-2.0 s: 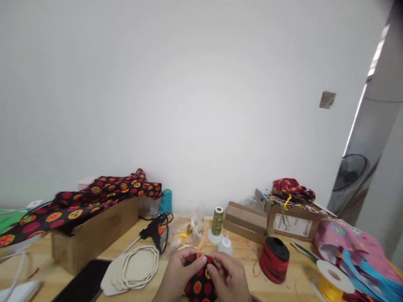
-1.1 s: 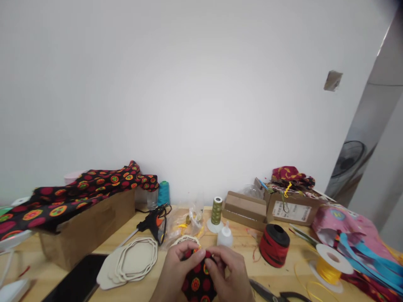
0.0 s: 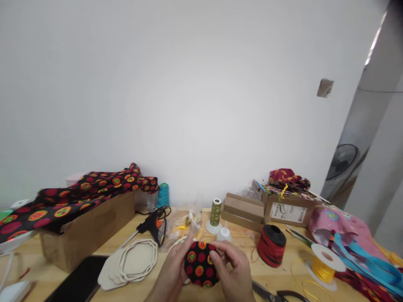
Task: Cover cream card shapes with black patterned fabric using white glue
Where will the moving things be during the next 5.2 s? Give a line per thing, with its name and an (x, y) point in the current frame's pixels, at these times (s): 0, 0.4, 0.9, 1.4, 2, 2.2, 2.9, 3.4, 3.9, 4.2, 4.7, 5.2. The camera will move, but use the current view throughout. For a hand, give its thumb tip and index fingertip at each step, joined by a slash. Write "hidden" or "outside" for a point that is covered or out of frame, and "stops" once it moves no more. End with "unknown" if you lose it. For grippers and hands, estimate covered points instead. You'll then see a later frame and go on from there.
black patterned fabric-covered card ornament: (202, 263) (203, 263) (204, 265) (205, 274) (201, 265) (197, 262) (207, 238) (209, 238) (211, 239) (209, 243) (208, 243) (201, 236)
left hand: (196, 236)/(202, 242) (196, 235)/(206, 243) (198, 237)/(206, 250) (201, 238)/(203, 262) (197, 235)/(206, 245) (196, 234)/(203, 245) (188, 232)/(206, 237) (191, 234)/(207, 242) (201, 242)/(210, 244) (192, 237)/(205, 246) (194, 238)/(205, 242) (192, 235)/(194, 228)
right hand: (212, 251)/(207, 248) (213, 249)/(209, 246) (213, 249)/(210, 246) (212, 246)/(211, 257) (210, 245)/(217, 266) (202, 258)/(209, 275) (207, 250)/(207, 259) (209, 250)/(209, 259) (203, 257)/(209, 255) (214, 241)/(211, 260) (213, 242)/(209, 262) (228, 233)/(213, 251)

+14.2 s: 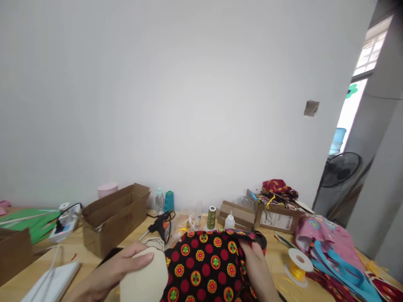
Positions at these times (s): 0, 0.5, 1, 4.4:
large black patterned fabric sheet: hidden (205, 290) (207, 287) (190, 292)
cream card shape: (145, 276) (121, 284) (162, 286) (133, 258)
left hand: (153, 251)/(152, 261) (130, 261)/(138, 265) (164, 267)/(179, 260) (135, 247)/(137, 239)

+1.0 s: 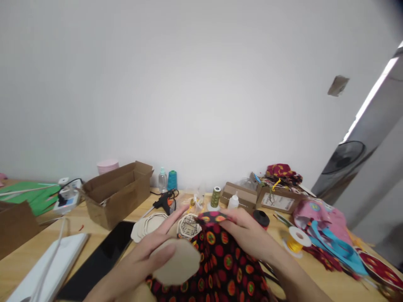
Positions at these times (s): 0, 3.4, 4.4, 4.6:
large black patterned fabric sheet: (224, 264) (199, 262) (196, 262) (196, 263)
cream card shape: (175, 262) (140, 232) (193, 265) (190, 269)
left hand: (176, 245)/(189, 237) (142, 223)/(143, 215) (195, 252)/(194, 266) (190, 256)/(190, 270)
right hand: (218, 218)/(209, 232) (249, 248)/(242, 249) (225, 269)/(222, 250) (225, 268)/(225, 250)

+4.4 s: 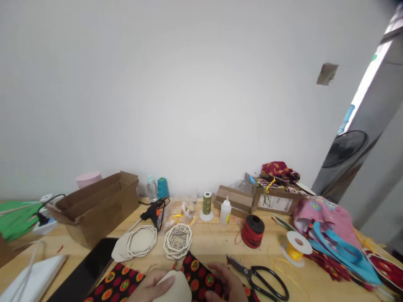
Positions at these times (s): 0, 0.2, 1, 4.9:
large black patterned fabric sheet: (179, 284) (179, 285) (190, 276) (180, 273)
cream card shape: (174, 289) (172, 293) (186, 273) hidden
left hand: (176, 272)/(176, 289) (171, 277)/(173, 293) (189, 253)/(190, 266) (184, 244)/(199, 251)
right hand: (211, 291)/(210, 266) (213, 289)/(214, 265) (208, 269)/(208, 254) unknown

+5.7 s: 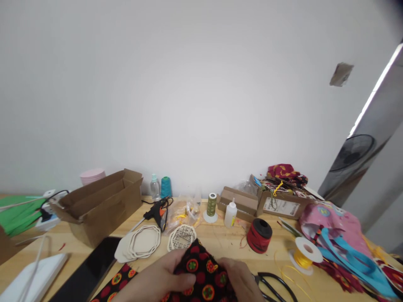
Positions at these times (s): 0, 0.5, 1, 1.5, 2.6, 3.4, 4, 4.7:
large black patterned fabric sheet: (192, 279) (191, 288) (192, 286) (192, 284) (192, 277) (191, 277) (188, 277) (187, 283)
left hand: (199, 283)/(207, 257) (206, 282)/(217, 258) (199, 285)/(209, 258) (194, 278)/(203, 246) (198, 268)/(204, 242) (199, 247)/(207, 252) (204, 255)/(210, 255) (209, 256)/(215, 260)

